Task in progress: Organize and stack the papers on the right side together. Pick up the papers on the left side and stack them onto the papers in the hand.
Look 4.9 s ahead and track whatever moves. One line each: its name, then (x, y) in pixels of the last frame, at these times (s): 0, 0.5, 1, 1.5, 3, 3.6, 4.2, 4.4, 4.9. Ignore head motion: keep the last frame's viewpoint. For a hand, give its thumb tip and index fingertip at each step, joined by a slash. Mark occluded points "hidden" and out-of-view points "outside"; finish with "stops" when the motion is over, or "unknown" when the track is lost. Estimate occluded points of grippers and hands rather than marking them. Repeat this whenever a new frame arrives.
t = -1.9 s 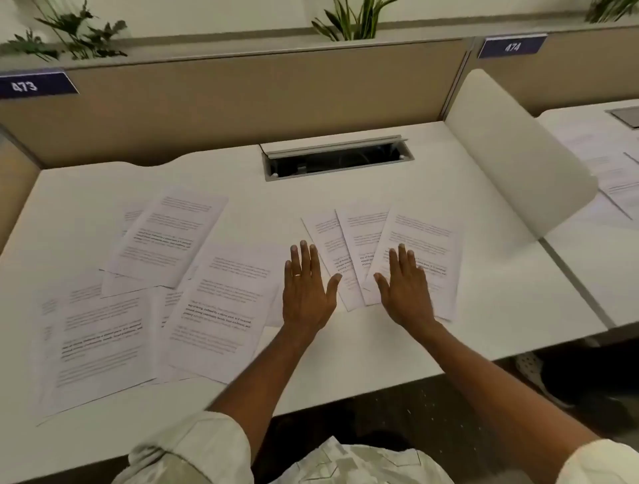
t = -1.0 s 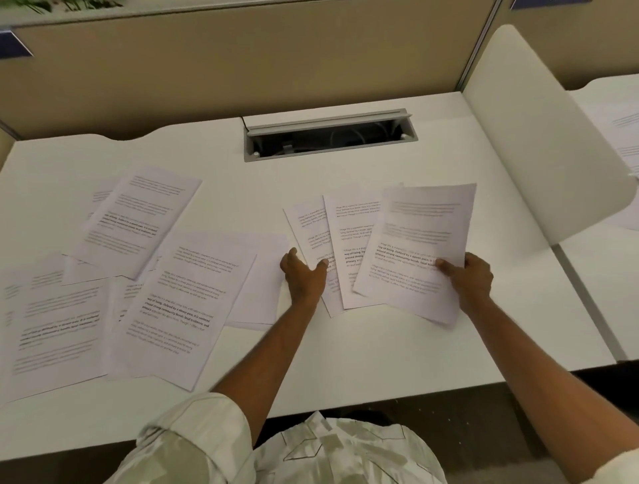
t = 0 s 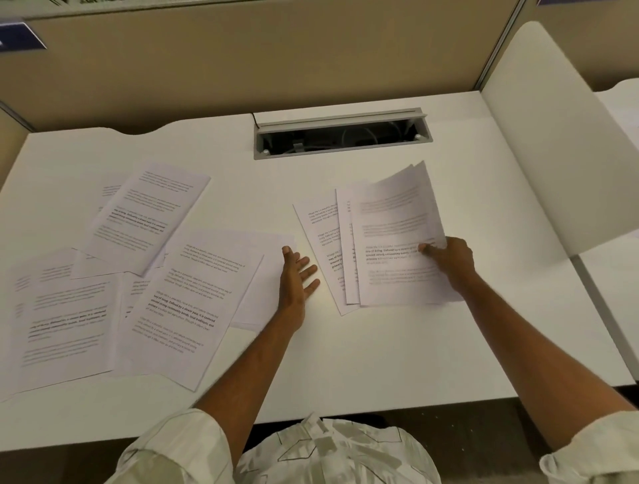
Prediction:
stack of printed papers: (394, 242) (361, 256) (367, 246) (367, 226) (392, 268) (286, 279) (95, 328) (27, 336) outside
bunch of printed sheets: (142, 220) (142, 220) (142, 220) (142, 220) (142, 220) (142, 220) (142, 220) (142, 220) (126, 216)
left hand: (288, 249)/(301, 255) (282, 249)/(304, 260) (276, 252)/(304, 263) (326, 248)/(318, 237) (340, 275)/(343, 264) (247, 302)/(241, 281) (73, 362)/(71, 345) (3, 371)/(2, 353) outside
right hand: (421, 247)/(428, 246) (385, 257)/(403, 245) (395, 253)/(402, 250) (400, 244)/(398, 228) (398, 286)/(400, 268) (316, 290)/(317, 277) (201, 245)/(202, 244) (168, 208)/(176, 209) (147, 209)/(194, 180)

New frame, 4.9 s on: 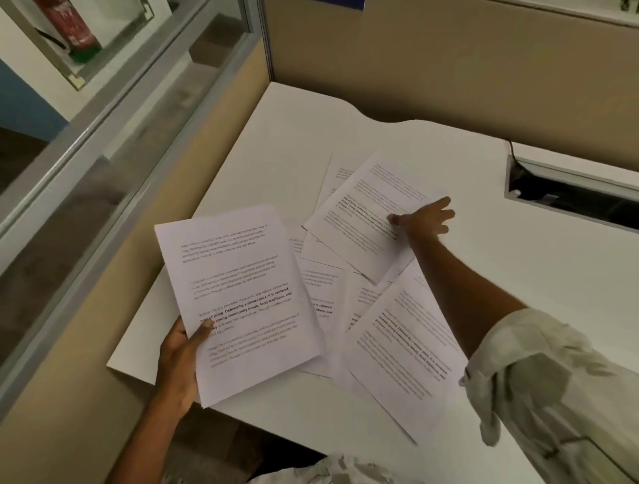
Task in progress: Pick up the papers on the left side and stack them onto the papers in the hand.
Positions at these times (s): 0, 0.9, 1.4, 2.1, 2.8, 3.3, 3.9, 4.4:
stack of printed papers: (243, 302) (249, 297) (271, 293) (381, 377) (495, 334) (496, 371) (326, 378) (174, 392)
bunch of printed sheets: (369, 215) (371, 214) (392, 202) (449, 282) hidden hidden hidden hidden
bunch of printed sheets: (318, 294) (318, 294) (318, 294) (318, 294) (318, 294) (318, 294) (306, 299) (297, 302)
left hand: (209, 322)/(210, 306) (215, 317)/(217, 300) (238, 309)/(241, 293) (342, 315)/(349, 298) (427, 370)/(411, 329) (454, 370)/(445, 353) (292, 394)/(281, 364) (140, 416)/(133, 389)
right hand: (390, 214)/(449, 202) (388, 214)/(417, 208) (415, 196)/(424, 175) (500, 272)/(482, 236) (529, 371)/(529, 327) (517, 387)/(529, 376) (383, 384)/(376, 367) (316, 279)/(352, 259)

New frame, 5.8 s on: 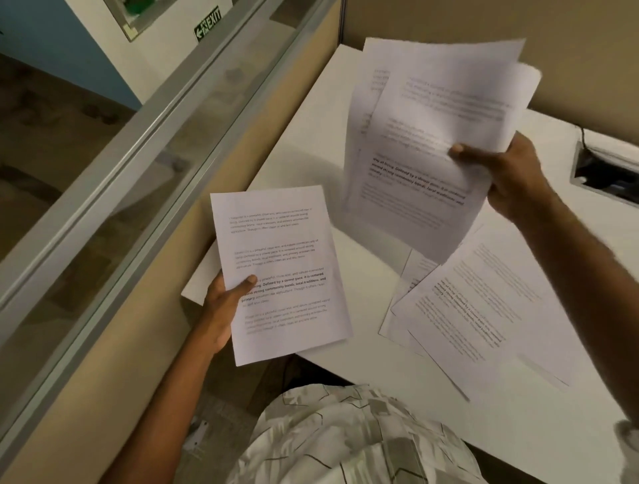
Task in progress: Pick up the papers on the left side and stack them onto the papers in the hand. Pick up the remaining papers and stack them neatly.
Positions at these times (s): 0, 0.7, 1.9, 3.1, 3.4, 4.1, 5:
stack of printed papers: (282, 273) (375, 239) (387, 161) (334, 245) (330, 247) (333, 248) (418, 249)
bunch of printed sheets: (434, 150) (387, 229) hidden hidden hidden hidden hidden
bunch of printed sheets: (474, 304) (474, 304) (474, 304) (483, 314) (463, 307) (475, 296) (436, 245)
left hand: (257, 280)/(255, 262) (334, 206)/(350, 210) (357, 167)/(353, 156) (313, 233)/(315, 220) (310, 237)/(311, 223) (315, 235)/(320, 220) (388, 200)/(408, 212)
right hand: (453, 156)/(461, 133) (412, 221)/(415, 197) (396, 197)/(401, 178) (491, 335)/(507, 338) (480, 315)/(493, 331) (504, 309)/(503, 329) (467, 264)/(486, 248)

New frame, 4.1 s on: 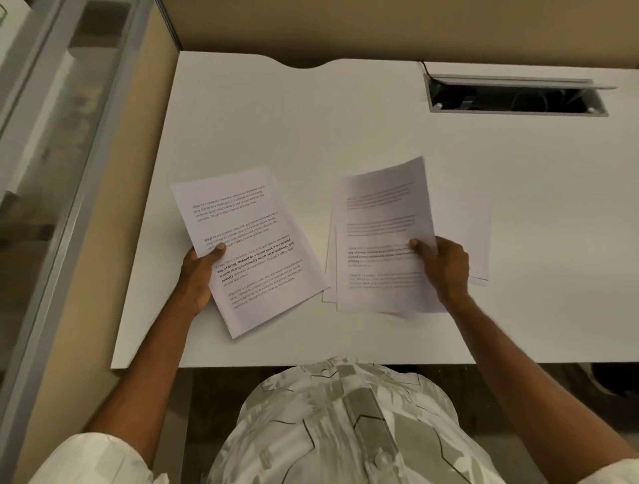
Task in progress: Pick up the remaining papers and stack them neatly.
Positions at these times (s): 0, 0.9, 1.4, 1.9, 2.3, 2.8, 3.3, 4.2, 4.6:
stack of printed papers: (250, 251) (319, 221) (322, 203) (302, 235) (278, 205) (283, 221) (356, 223) (467, 176) (459, 196)
bunch of printed sheets: (385, 239) (330, 213) hidden hidden hidden hidden hidden hidden hidden
pair of paper sheets: (464, 228) (464, 228) (464, 228) (464, 228) (464, 228) (453, 211) (550, 157) hidden hidden
left hand: (226, 247)/(225, 231) (270, 188)/(293, 191) (306, 211)/(302, 188) (282, 236)/(279, 225) (266, 214)/(260, 200) (276, 234)/(264, 214) (356, 228)/(348, 211) (435, 181)/(416, 164) (436, 197)/(428, 184)
right hand: (414, 240)/(420, 256) (364, 216)/(376, 195) (340, 223)/(347, 196) (346, 248)/(343, 237) (417, 265)/(417, 231) (432, 228)/(429, 220) (534, 160)/(508, 154) (497, 194)/(507, 175) (481, 206)/(478, 192)

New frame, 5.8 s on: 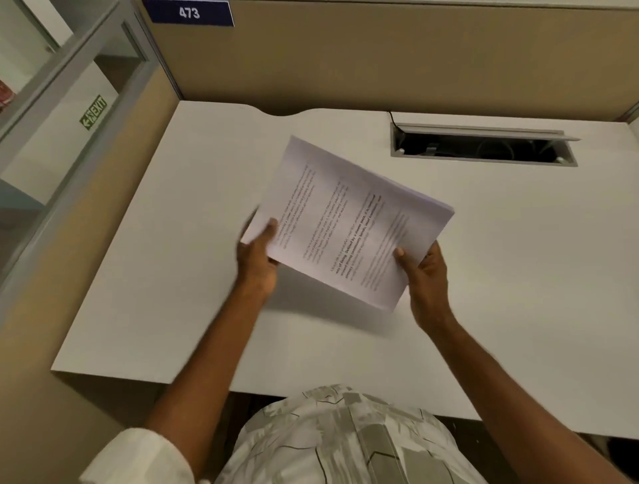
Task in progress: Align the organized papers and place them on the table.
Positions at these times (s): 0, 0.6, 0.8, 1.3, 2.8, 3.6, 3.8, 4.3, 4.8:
stack of printed papers: (345, 224) (364, 237) (366, 238) (364, 239) (370, 211) (345, 174) (347, 159) (346, 150) (346, 151)
left hand: (280, 225)/(270, 212) (296, 248)/(290, 235) (294, 248)/(286, 234) (298, 218)/(298, 220) (324, 219)/(323, 216) (309, 172)/(313, 172) (311, 160)/(312, 160) (313, 143)/(310, 144) (312, 144)/(306, 144)
right hand: (398, 253)/(406, 238) (418, 260)/(426, 235) (419, 261)/(426, 238) (405, 246)/(455, 173) (401, 238)/(401, 222) (379, 183)/(379, 179) (379, 163)/(380, 161) (375, 156)/(387, 154) (382, 157)/(386, 156)

